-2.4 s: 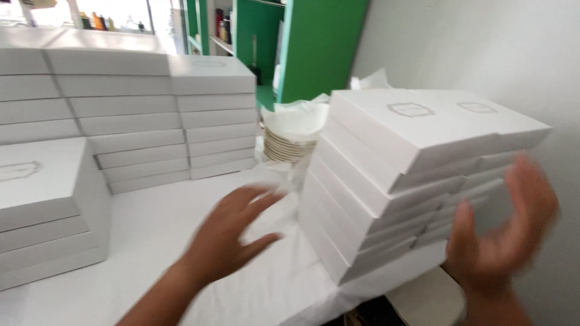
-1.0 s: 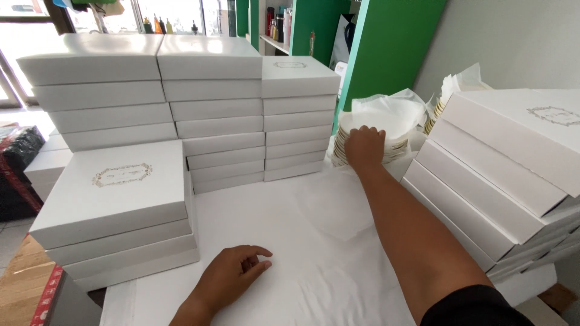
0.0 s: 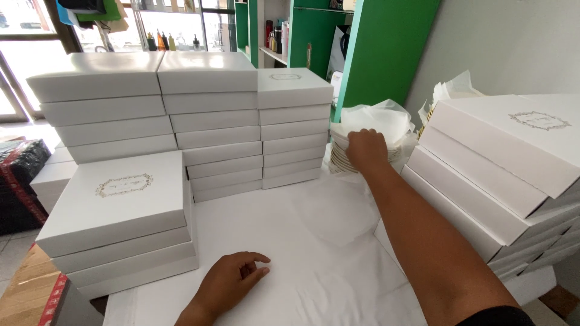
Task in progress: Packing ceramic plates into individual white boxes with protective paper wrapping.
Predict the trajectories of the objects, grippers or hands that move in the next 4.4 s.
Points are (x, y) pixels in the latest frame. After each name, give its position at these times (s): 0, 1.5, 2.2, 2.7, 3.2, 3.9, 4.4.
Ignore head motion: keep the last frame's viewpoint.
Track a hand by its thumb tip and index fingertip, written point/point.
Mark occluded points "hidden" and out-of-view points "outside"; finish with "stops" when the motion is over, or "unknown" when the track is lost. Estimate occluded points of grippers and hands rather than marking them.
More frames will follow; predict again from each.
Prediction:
yellow-rimmed white plate: (373, 124) (283, 294) (266, 325) (265, 325) (298, 235) (307, 224) (308, 226)
translucent white wrapping sheet: hidden hidden hidden hidden (268, 323) (267, 310) (273, 306)
left hand: (264, 271)/(269, 268) (242, 260)/(226, 275) (234, 297)/(227, 293) (229, 279)/(216, 297) (230, 279)/(216, 295) (232, 261)/(233, 261) (253, 274)/(248, 274)
right hand: (356, 149)/(355, 151) outside (300, 320)/(303, 314) (284, 279)/(295, 279) (332, 221)/(330, 224) (337, 224)/(341, 225) (313, 241)/(314, 249)

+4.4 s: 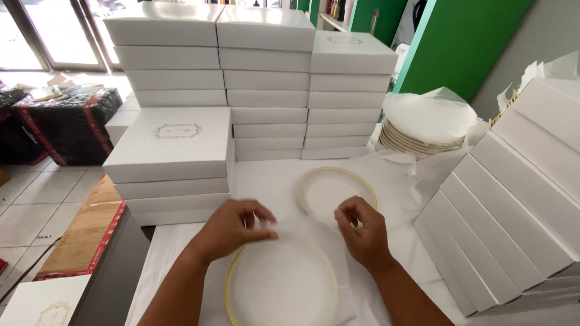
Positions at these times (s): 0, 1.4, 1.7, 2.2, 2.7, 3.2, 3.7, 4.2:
yellow-rimmed white plate: (336, 194) (336, 194) (336, 194) (336, 194) (336, 194) (336, 196) (340, 195) (287, 279)
translucent white wrapping sheet: (290, 263) (286, 270) (281, 279) (284, 285) (283, 286) (282, 290) (281, 295) hidden
left hand: (276, 230)/(271, 229) (235, 312)/(254, 310) outside (229, 306)/(234, 266) (247, 325)/(251, 287) outside/(251, 286) (238, 321)/(227, 257) (222, 305)/(222, 255)
right hand: (340, 212)/(340, 220) (341, 306)/(332, 291) (346, 319)/(338, 312) (368, 315)/(352, 287) (364, 325)/(341, 290) (359, 219)/(356, 224) (385, 223)/(381, 195) (341, 289)/(331, 256)

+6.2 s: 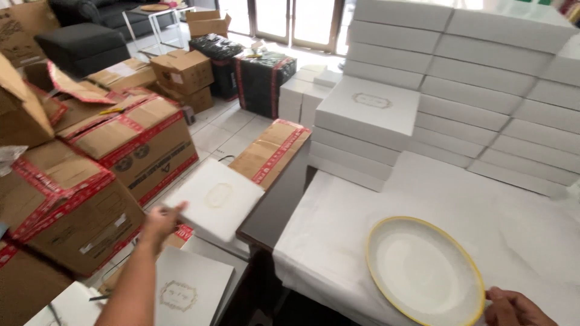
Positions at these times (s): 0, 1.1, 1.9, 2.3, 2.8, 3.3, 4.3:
white box with gold emblem: (216, 199) (544, 161) (476, 200) (470, 194) (464, 196) (482, 186) (485, 183)
left hand: (185, 202)/(172, 208) (495, 218)/(442, 158) (475, 197)/(441, 159) (476, 199)/(445, 160) (471, 196)/(450, 160) (463, 163)/(454, 154) (451, 155)/(427, 173)
right hand: (495, 289)/(485, 297) (564, 231)/outside (558, 183)/(561, 173) (492, 208)/(513, 184) (518, 205)/(512, 187) (527, 208)/(543, 182) (529, 198)/(574, 182)

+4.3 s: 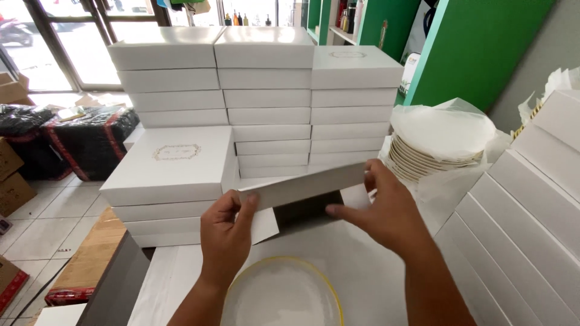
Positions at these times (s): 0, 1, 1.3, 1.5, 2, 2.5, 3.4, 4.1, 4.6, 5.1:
yellow-rimmed white plate: (284, 303) (284, 303) (284, 303) (284, 303) (284, 303) (286, 319) (342, 306) (376, 266) (361, 247) (347, 229)
translucent white wrapping sheet: hidden hidden hidden hidden hidden hidden hidden (375, 318) (359, 285) (344, 252)
white box with gold emblem: (304, 201) (301, 198) (302, 197) (316, 189) (325, 211) (310, 188) (312, 211) (325, 217) (375, 236) (372, 263)
left hand: (253, 196)/(237, 225) (277, 213)/(237, 183) (246, 207)/(238, 188) (237, 201)/(242, 191) (267, 239)/(297, 219) (263, 223)/(279, 194) (278, 244)/(291, 223) (306, 273)/(322, 264) outside/(367, 311) (335, 280)/(350, 277)
right hand: (332, 207)/(356, 177) (316, 231)/(329, 180) (332, 223)/(345, 178) (383, 179)/(364, 168) (377, 179)/(375, 185) outside/(336, 298) outside/(383, 313) (419, 295)/(409, 288) (405, 274)/(394, 264) (403, 282)/(389, 289)

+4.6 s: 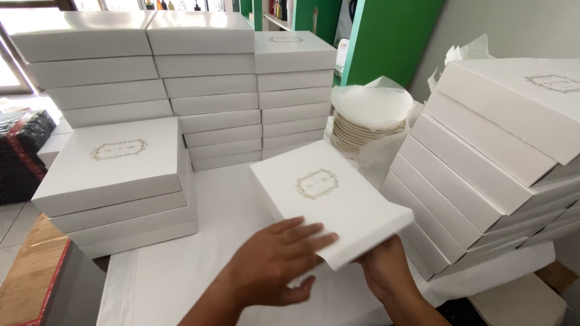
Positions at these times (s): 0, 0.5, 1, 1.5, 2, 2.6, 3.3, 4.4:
yellow-rimmed white plate: (317, 213) (303, 200) (289, 186) (294, 189) (301, 196) (300, 195) hidden hidden
translucent white wrapping sheet: (319, 243) (302, 218) (286, 192) (291, 195) (299, 204) (299, 202) hidden hidden
white box with gold emblem: (326, 197) (326, 219) (298, 197) (294, 214) (297, 221) (293, 220) (299, 225) (294, 226)
left hand: (312, 278)/(326, 258) (297, 239)/(309, 232) (267, 228)/(234, 216) (271, 233)/(242, 196) (255, 220)/(246, 195) (254, 218)/(227, 180) (236, 204)/(236, 203) (271, 225)/(267, 214)
right hand: (354, 225)/(345, 220) (352, 229)/(342, 238) (374, 220)/(401, 175) (318, 221)/(339, 186) (344, 213)/(368, 170) (360, 190)/(354, 174) (367, 199)/(360, 199) (278, 219)/(273, 219)

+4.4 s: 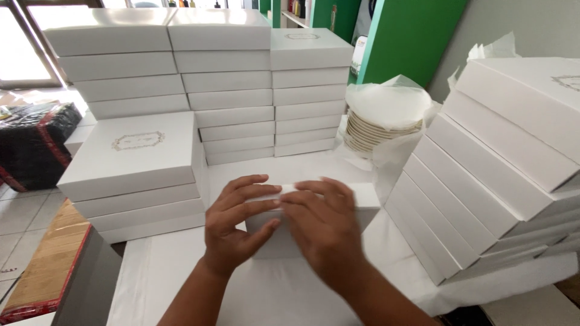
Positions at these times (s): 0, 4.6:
white box with gold emblem: (304, 217) outside
left hand: (281, 215)/(278, 205) (292, 280)/(283, 256)
right hand: (288, 209)/(284, 209) outside

